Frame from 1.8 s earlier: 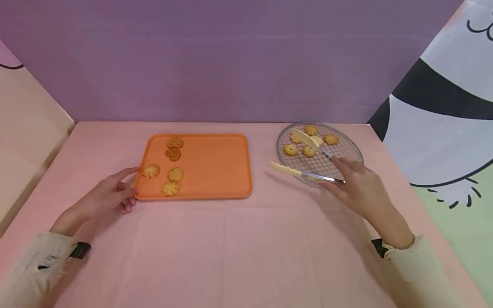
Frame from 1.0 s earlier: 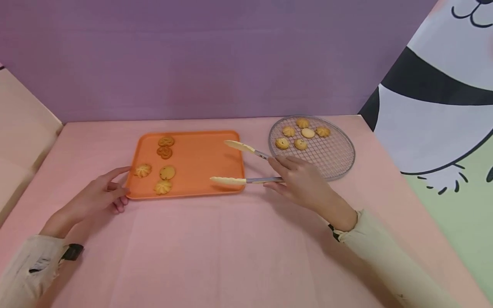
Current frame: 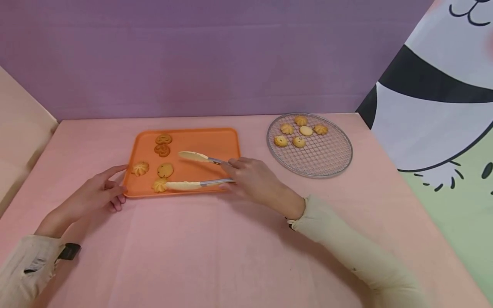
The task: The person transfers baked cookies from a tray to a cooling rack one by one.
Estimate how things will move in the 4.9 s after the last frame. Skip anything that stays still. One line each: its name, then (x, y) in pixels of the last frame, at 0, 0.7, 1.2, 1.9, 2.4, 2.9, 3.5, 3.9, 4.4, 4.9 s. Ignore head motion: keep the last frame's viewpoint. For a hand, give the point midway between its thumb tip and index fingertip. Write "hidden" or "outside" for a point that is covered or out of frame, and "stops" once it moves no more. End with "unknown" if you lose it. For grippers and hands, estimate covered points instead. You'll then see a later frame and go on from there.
metal tongs with cream tips: (206, 172) (193, 173) (195, 174) (193, 176) (188, 176) (200, 169) (219, 168) (234, 164) (250, 162) (269, 161)
golden swirl cookie: (159, 186) (159, 186) (164, 180) (165, 177) (165, 175) (176, 168) (194, 164) (207, 159) (224, 155) (241, 152)
right hand: (231, 175) (218, 176) (221, 177) (221, 180) (218, 178) (227, 173) (246, 172) (259, 171) (274, 170) (292, 170)

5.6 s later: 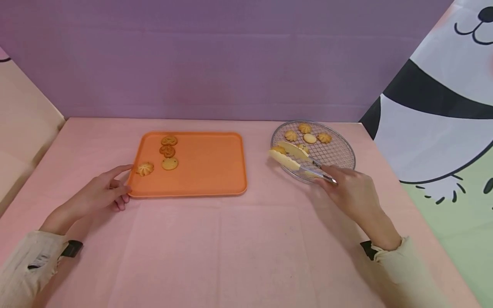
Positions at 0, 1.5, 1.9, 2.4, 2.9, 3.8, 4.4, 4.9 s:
metal tongs with cream tips: (305, 163) (341, 156) (333, 159) (312, 161) (294, 161) (232, 167) (210, 167) (201, 167)
golden swirl cookie: (279, 151) (315, 150) stops
right hand: (325, 174) (358, 169) (349, 169) (333, 172) (313, 171) (255, 172) (231, 171) (226, 176)

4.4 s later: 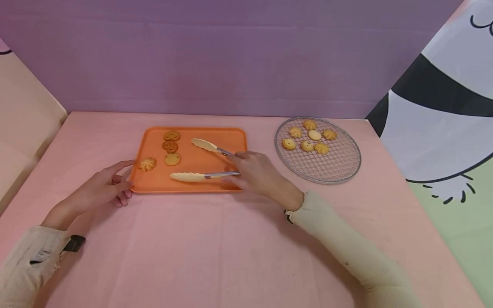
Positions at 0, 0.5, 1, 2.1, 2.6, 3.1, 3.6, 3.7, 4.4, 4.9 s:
metal tongs with cream tips: (213, 163) (204, 163) (199, 163) (198, 164) (205, 162) (212, 161) (229, 159) (233, 160) (264, 161) (290, 166)
flat round speckled cookie: (173, 159) (173, 159) (173, 159) (174, 159) (179, 157) (185, 153) (200, 150) (204, 150) (236, 149) (261, 151)
right hand: (234, 168) (229, 173) (225, 171) (226, 172) (231, 170) (239, 168) (254, 167) (258, 168) (287, 171) (313, 177)

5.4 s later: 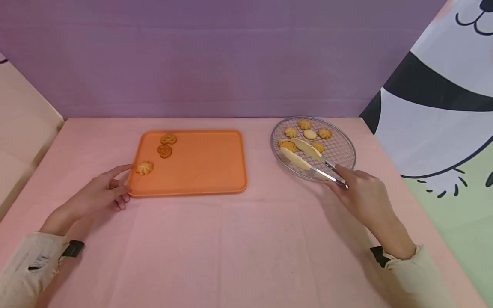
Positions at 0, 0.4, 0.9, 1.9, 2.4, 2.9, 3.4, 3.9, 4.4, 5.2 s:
metal tongs with cream tips: (317, 163) (332, 162) (354, 159) (357, 161) (355, 159) (334, 158) (314, 160) (286, 161) (237, 165) (188, 170)
flat round speckled cookie: (287, 146) (305, 146) (328, 141) (334, 146) stops
right hand: (335, 175) (350, 176) (370, 176) (373, 174) (371, 173) (351, 173) (334, 173) (307, 172) (260, 172) (213, 174)

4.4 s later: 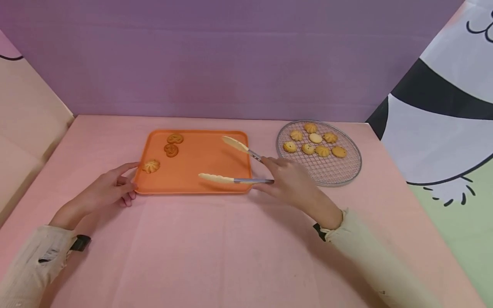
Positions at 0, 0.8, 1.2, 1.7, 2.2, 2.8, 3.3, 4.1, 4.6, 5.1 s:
metal tongs with cream tips: (243, 166) (194, 169) (182, 170) (176, 168) (177, 164) (185, 167) (198, 165) (236, 157) (251, 161) (270, 162)
golden swirl cookie: (152, 165) (152, 165) (152, 165) (152, 165) (154, 163) (161, 165) (173, 163) (208, 152) (222, 153) (241, 153)
right hand: (265, 174) (218, 175) (207, 173) (203, 173) (205, 171) (211, 172) (225, 171) (260, 165) (274, 169) (293, 172)

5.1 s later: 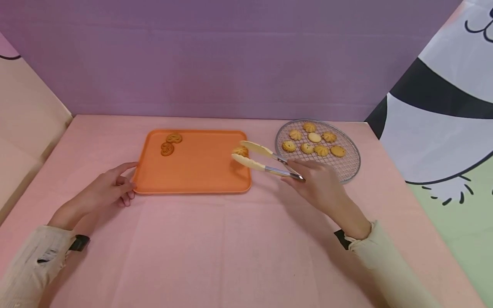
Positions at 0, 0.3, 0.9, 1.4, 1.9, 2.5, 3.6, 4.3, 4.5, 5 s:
metal tongs with cream tips: (269, 162) (282, 163) (308, 166) (322, 170) (322, 170) (321, 170) (304, 166) (265, 172) (253, 171) (229, 175)
golden swirl cookie: (240, 152) (254, 153) (281, 152) (294, 155) (295, 157) stops
right hand: (292, 172) (304, 173) (329, 178) (341, 181) (341, 182) (341, 181) (325, 177) (287, 180) (277, 179) (254, 180)

